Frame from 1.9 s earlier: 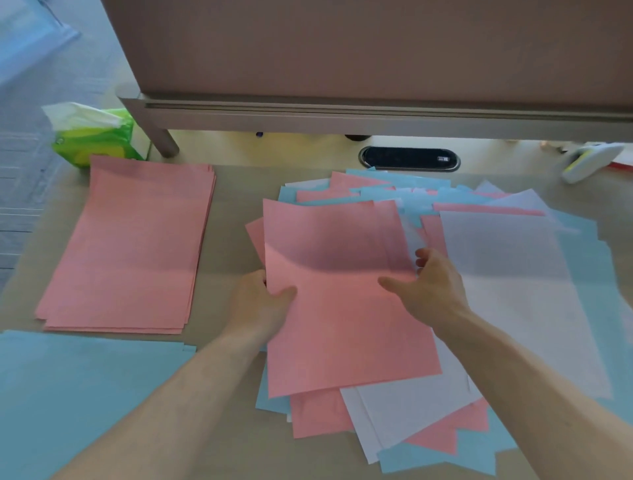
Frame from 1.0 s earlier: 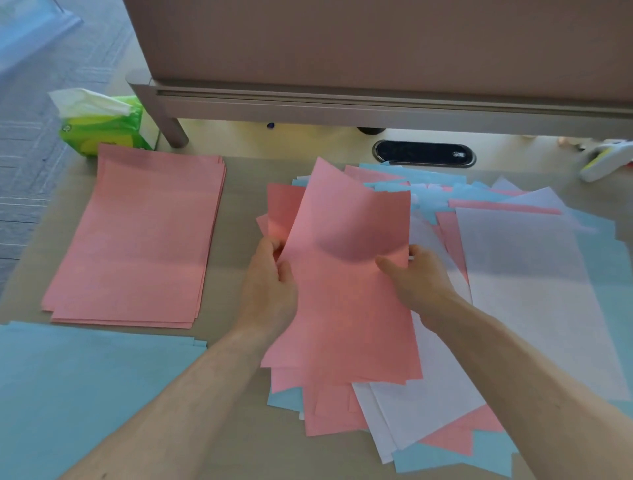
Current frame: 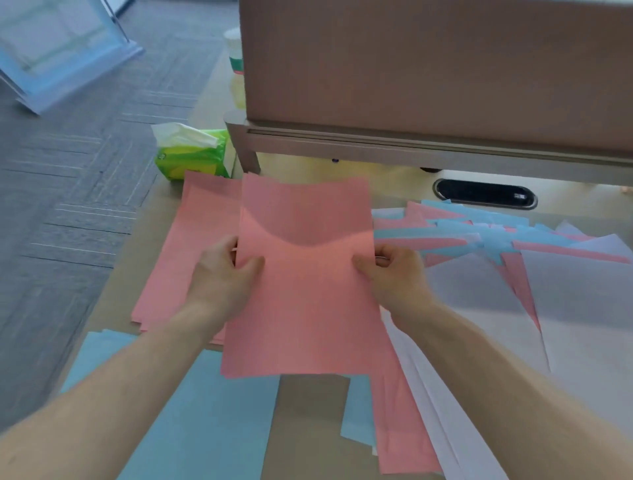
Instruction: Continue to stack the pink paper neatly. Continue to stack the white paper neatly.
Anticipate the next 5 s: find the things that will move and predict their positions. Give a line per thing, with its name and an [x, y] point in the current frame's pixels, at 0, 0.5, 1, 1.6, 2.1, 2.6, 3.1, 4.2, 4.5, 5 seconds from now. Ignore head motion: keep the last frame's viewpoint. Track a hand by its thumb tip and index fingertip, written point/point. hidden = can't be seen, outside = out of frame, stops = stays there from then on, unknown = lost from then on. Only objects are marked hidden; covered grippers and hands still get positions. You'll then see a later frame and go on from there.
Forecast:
pink paper sheets: [307, 275] [227, 253] [216, 252] stops
white paper sheets: [589, 332] [589, 332] [589, 332] [589, 342] [472, 321] [454, 352] [439, 357] [447, 327] [468, 288] [527, 237]
left hand: [258, 261]/[262, 253] [183, 235]/[169, 211] [312, 260]/[316, 254] [585, 369]/[578, 365] [464, 358]/[469, 383] [458, 390]/[433, 382] [432, 379]/[389, 365] [431, 343]/[387, 323] [473, 314]/[404, 276] [527, 273]/[477, 226]
right hand: [356, 259]/[352, 264] [267, 248]/[279, 257] [375, 262]/[385, 261] [575, 386]/[615, 345] [561, 361]/[579, 319] [524, 372]/[554, 339] [503, 362]/[521, 336] [513, 337]/[506, 321] [553, 304]/[544, 279] outside/[623, 244]

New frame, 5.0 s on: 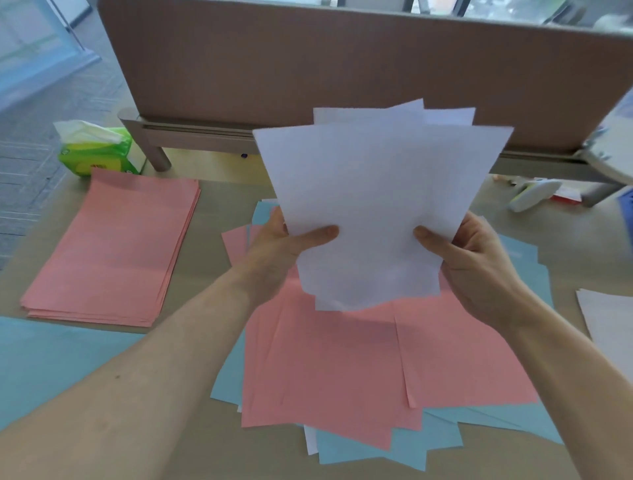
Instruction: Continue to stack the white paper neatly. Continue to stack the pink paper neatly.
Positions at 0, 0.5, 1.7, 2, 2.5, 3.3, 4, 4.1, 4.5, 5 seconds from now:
white paper sheets: [376, 213] [414, 239] outside outside [616, 359] stops
pink paper sheets: [460, 336] [460, 336] [460, 336] [460, 336] [460, 336] [467, 319] [375, 340] [374, 341] [345, 348] [301, 338]
left hand: [338, 236]/[319, 201] [346, 259]/[342, 224] outside outside/[621, 376] [622, 352]/[599, 344] [409, 311]/[406, 326] [354, 323]/[323, 321] [350, 328]/[320, 322] [304, 333]/[282, 310] [259, 326]/[254, 323]
right hand: [419, 231]/[410, 208] [445, 268]/[446, 241] outside outside outside [470, 336]/[501, 310] [394, 337]/[430, 306] [393, 338]/[428, 306] [372, 342]/[408, 309] [359, 329]/[393, 302]

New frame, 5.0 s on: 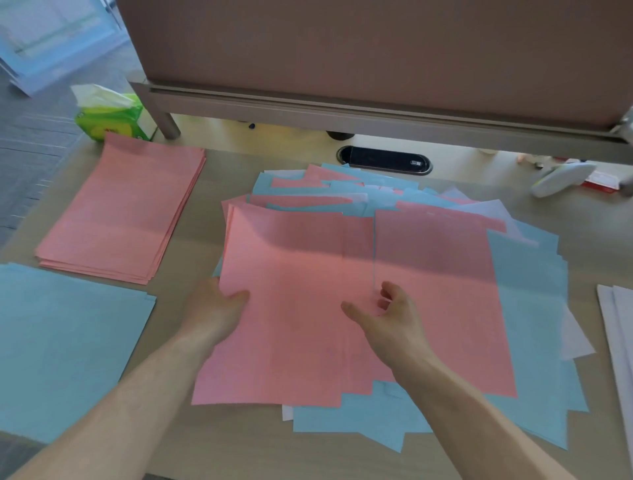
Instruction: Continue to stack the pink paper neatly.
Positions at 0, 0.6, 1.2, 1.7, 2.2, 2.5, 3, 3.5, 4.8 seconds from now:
pink paper sheets: [282, 305] [284, 308] [399, 294] [439, 305] [432, 286] [369, 261] [216, 227] [127, 207] [124, 207]
blue paper sheets: hidden hidden hidden hidden [474, 295] [474, 295] [474, 295] [474, 295] [416, 298]
left hand: [244, 291]/[240, 288] [242, 300]/[244, 297] [350, 284]/[345, 261] [402, 284]/[368, 281] [392, 281]/[400, 263] [329, 256]/[331, 239] [151, 218]/[152, 200] [62, 207]/[62, 199] [366, 282]/[350, 272]
right hand: [343, 302]/[385, 279] [317, 297]/[333, 290] [447, 294]/[447, 270] [484, 312]/[492, 293] [478, 292]/[502, 277] [418, 257]/[415, 250] [258, 231]/[252, 224] [155, 215]/[160, 225] [379, 314]/[407, 275]

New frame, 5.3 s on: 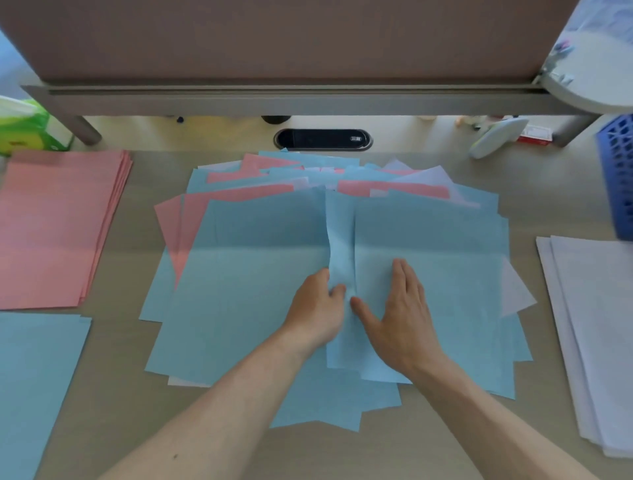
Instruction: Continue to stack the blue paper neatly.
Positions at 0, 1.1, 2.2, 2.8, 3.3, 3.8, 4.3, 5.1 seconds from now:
blue paper sheets: [391, 287] [286, 302] [220, 325] [221, 327] [370, 299] [411, 301] [306, 321] [298, 234]
left hand: [342, 284]/[343, 290] [249, 315]/[218, 302] [178, 308]/[176, 305] [187, 307]/[177, 301] [313, 305]/[302, 293] [381, 282]/[358, 284] [276, 299]/[263, 300] [243, 208]/[252, 186]
right hand: [356, 296]/[403, 259] [317, 304]/[358, 262] [266, 319]/[276, 303] [262, 302]/[270, 294] [415, 284]/[415, 270] [458, 286]/[452, 274] [362, 299]/[385, 267] [345, 266]/[351, 259]

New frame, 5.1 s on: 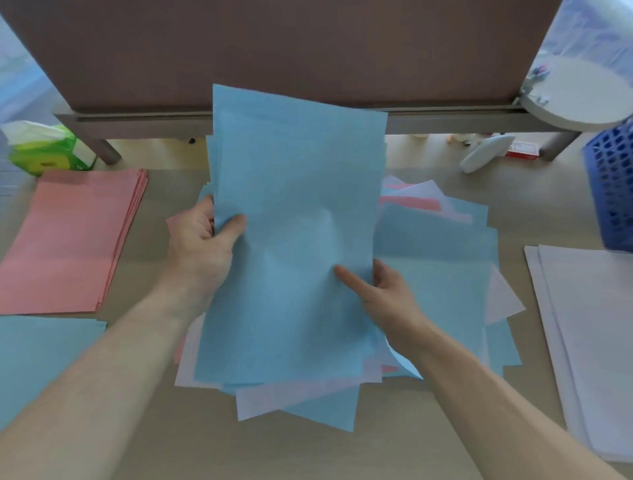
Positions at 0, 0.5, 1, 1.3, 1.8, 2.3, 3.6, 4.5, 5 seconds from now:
blue paper sheets: [295, 242] [311, 185] [427, 296] [431, 294] [428, 291] [395, 210] [20, 387] [29, 371] [29, 371]
left hand: [245, 219]/[253, 199] [272, 168]/[276, 159] [392, 262]/[381, 253] [413, 260]/[393, 249] [415, 256]/[388, 253] [344, 229]/[352, 203] outside outside [217, 278]/[206, 261]
right hand: [337, 272]/[344, 266] [418, 276]/[414, 277] [470, 298]/[475, 280] [471, 304]/[479, 288] [472, 303]/[480, 288] [431, 234]/[466, 209] outside [14, 324]/[9, 301] [272, 273]/[288, 242]

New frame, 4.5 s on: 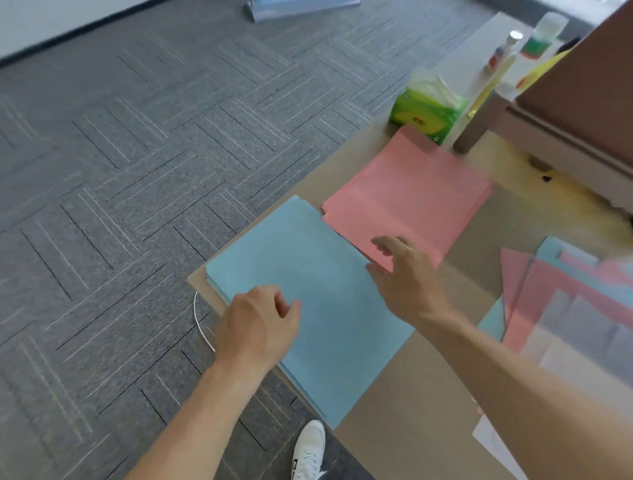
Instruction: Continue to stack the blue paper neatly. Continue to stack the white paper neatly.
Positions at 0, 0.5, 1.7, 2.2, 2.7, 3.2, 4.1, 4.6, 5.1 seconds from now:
white paper sheets: [584, 361] [584, 361] outside outside outside outside outside outside outside
left hand: [297, 299]/[281, 323] [601, 383]/[571, 342] outside/[627, 390] [632, 424]/[628, 395] outside outside outside outside outside
right hand: [371, 267]/[374, 242] outside outside outside outside outside outside outside outside

